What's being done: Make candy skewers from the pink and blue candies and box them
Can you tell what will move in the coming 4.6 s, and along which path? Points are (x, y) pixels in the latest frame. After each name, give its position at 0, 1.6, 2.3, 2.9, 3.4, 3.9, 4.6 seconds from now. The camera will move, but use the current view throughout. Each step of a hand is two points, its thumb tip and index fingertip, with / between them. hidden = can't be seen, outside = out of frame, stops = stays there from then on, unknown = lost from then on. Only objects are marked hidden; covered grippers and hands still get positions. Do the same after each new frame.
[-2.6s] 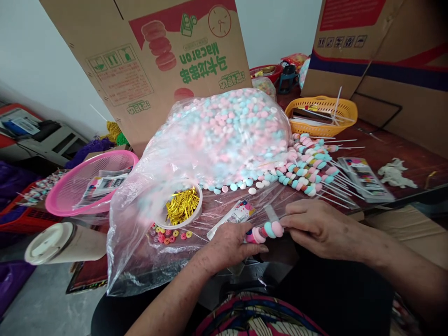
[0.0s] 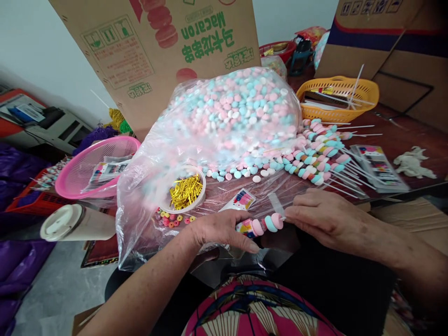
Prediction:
pink and blue candy skewer: (252, 228) (219, 235) (192, 276) (176, 255) (174, 249) (179, 247) (187, 282)
clear printed candy wrapper: (244, 229) (219, 246) (190, 281) (176, 257) (174, 251) (180, 258) (186, 286)
gold twist tie: hidden hidden hidden hidden hidden (176, 244) (188, 253)
left hand: (259, 257)/(258, 239) (216, 227)/(220, 235) (209, 256)/(207, 266) (175, 258)/(186, 253) (175, 250)/(182, 249) (178, 244)/(187, 242) (188, 262)/(200, 259)
right hand: (293, 217)/(291, 224) (223, 226)/(224, 226) (207, 248)/(199, 246) (171, 244)/(184, 254) (178, 187)/(187, 190) (177, 245)/(188, 251) (194, 258)/(189, 264)

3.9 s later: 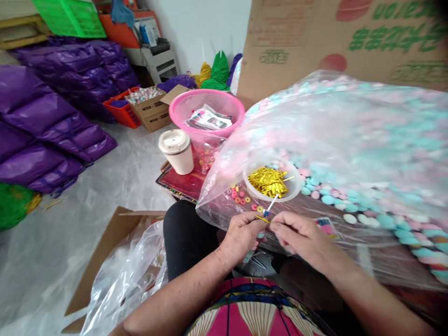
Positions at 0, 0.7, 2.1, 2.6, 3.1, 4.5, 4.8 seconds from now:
pink and blue candy skewer: (262, 224) (279, 266) (393, 218) outside hidden hidden hidden
clear printed candy wrapper: (259, 233) (277, 268) (397, 216) outside hidden hidden hidden
gold twist tie: (262, 219) (286, 240) (368, 247) hidden hidden hidden hidden
clear printed candy wrapper: hidden hidden hidden hidden hidden (406, 278) (397, 270)
stack of printed wrappers: (321, 229) (321, 229) (321, 229) (321, 229) (318, 226) (364, 224) (364, 224)
left hand: (267, 222)/(268, 224) (298, 252)/(293, 254) unknown
right hand: (273, 224)/(278, 236) (295, 250)/(280, 249) (371, 241)/(364, 257) outside outside outside/(432, 297) (432, 278)/(426, 302)

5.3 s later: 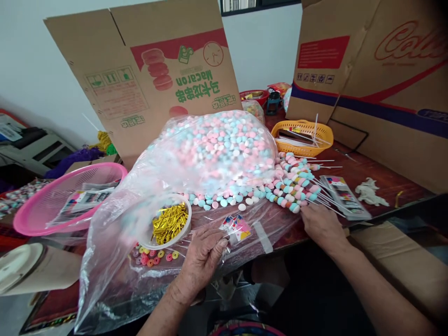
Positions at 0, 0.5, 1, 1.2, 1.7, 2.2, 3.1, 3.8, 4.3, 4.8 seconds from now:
pink and blue candy skewer: hidden (246, 206) (260, 223) (261, 231) (268, 231) (266, 244) (251, 263) (233, 260) (229, 271) (230, 267)
clear printed candy wrapper: (232, 238) (240, 249) (221, 244) (220, 245) (222, 244) (232, 251) (246, 264) (230, 262) (227, 271) (229, 269)
left hand: (224, 241)/(230, 245) (237, 251)/(235, 251) (212, 248)/(217, 249) (209, 247)/(216, 247) (210, 250)/(213, 256) (223, 246)/(218, 253) (264, 289)/(252, 270) (249, 288)/(238, 233) (240, 296)/(236, 279) (243, 275)/(236, 264)
right hand: (307, 211)/(301, 215) (247, 236)/(250, 237) (285, 236)/(276, 235) (294, 237)/(279, 234) (303, 235)/(289, 232) (297, 240)/(287, 245) (274, 263)/(271, 276) (262, 244)/(270, 256) (269, 254)/(275, 265) (255, 261)/(266, 274)

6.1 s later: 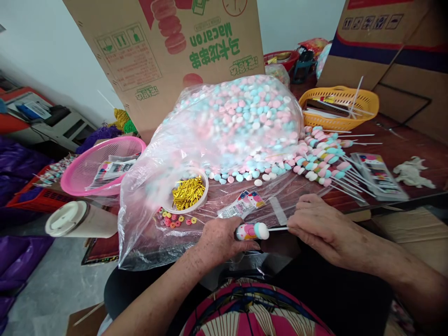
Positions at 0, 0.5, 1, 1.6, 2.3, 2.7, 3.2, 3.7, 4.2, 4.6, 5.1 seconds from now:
pink and blue candy skewer: (245, 232) (247, 232) (249, 242) (234, 260) (206, 274) (185, 276) (162, 277) (169, 267) (194, 268) (194, 268) (199, 281)
clear printed candy wrapper: (242, 233) (247, 232) (249, 243) (234, 262) (205, 278) (184, 279) (161, 280) (168, 271) (194, 271) (195, 271) (198, 283)
gold twist tie: hidden hidden hidden hidden hidden hidden hidden (170, 229) (198, 234) (219, 221) hidden
left hand: (257, 247)/(240, 234) (254, 237)/(243, 227) (267, 260)/(260, 223) (243, 230)/(246, 246) unknown
right hand: (291, 229)/(302, 242) (286, 226)/(299, 241) (262, 236)/(270, 245) (252, 226)/(250, 225) (226, 238)/(214, 232) (215, 258)/(222, 267) (184, 200)/(187, 195) (174, 225)/(172, 228) (202, 235)/(187, 216) (214, 219)/(206, 207) (217, 245)/(200, 244)

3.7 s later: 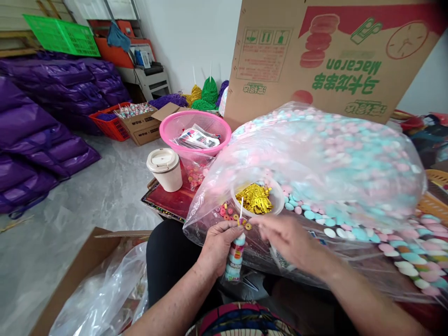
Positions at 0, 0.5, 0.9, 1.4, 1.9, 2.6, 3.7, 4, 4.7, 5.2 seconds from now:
pink and blue candy skewer: (236, 256) (263, 276) (266, 277) (263, 292) (266, 248) (273, 261) (292, 276) (304, 290) (304, 286) (295, 287)
clear printed candy wrapper: (235, 259) (262, 279) (266, 280) (262, 294) (263, 249) (272, 263) (291, 278) (303, 293) (303, 289) (294, 290)
gold twist tie: (251, 222) (272, 244) (300, 246) hidden hidden hidden (326, 259) (315, 260) (314, 252) (305, 257)
stack of printed wrappers: (286, 257) (286, 257) (286, 257) (286, 257) (320, 243) (302, 247) (304, 241) (309, 239) stops
left hand: (245, 229)/(243, 230) (278, 250)/(281, 251) (278, 242)/(274, 245) (295, 268)/(276, 232) (291, 263)/(291, 259) (294, 243)/(286, 243) (313, 260)/(301, 253) (331, 272)/(315, 265) (325, 265)/(311, 258) (316, 265)/(311, 268)
right hand: (261, 222)/(249, 221) (276, 248)/(265, 218) (296, 241)/(286, 221) (291, 269)/(269, 254) (302, 260)/(300, 270) (319, 247)/(310, 248) (327, 255)/(321, 262) (325, 261)/(318, 268) (344, 270)/(337, 275) (306, 261)/(310, 272)

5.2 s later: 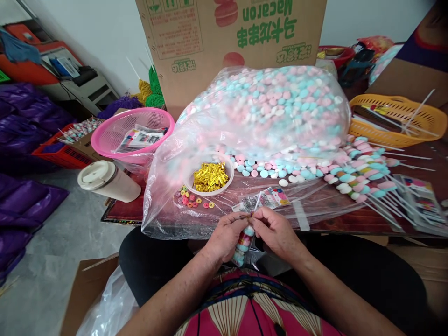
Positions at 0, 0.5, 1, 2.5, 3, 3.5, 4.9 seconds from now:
pink and blue candy skewer: (243, 245) (245, 249) (247, 239) (261, 167) outside hidden hidden
clear printed candy wrapper: (242, 247) (244, 252) (246, 244) (260, 166) outside hidden hidden
stack of printed wrappers: (262, 202) (262, 202) (262, 202) (262, 202) (262, 202) (269, 194) (288, 186)
left hand: (256, 220)/(256, 224) (256, 229)/(256, 224) (255, 209)/(246, 207) (282, 185)/(280, 195) (311, 227)/(293, 219) (279, 198)/(268, 187) (296, 209)/(291, 207)
right hand: (251, 219)/(256, 227) (253, 232)/(249, 234) (254, 213)/(261, 225) (275, 195)/(276, 218) outside (429, 235)/(425, 219) (306, 200)/(304, 208)

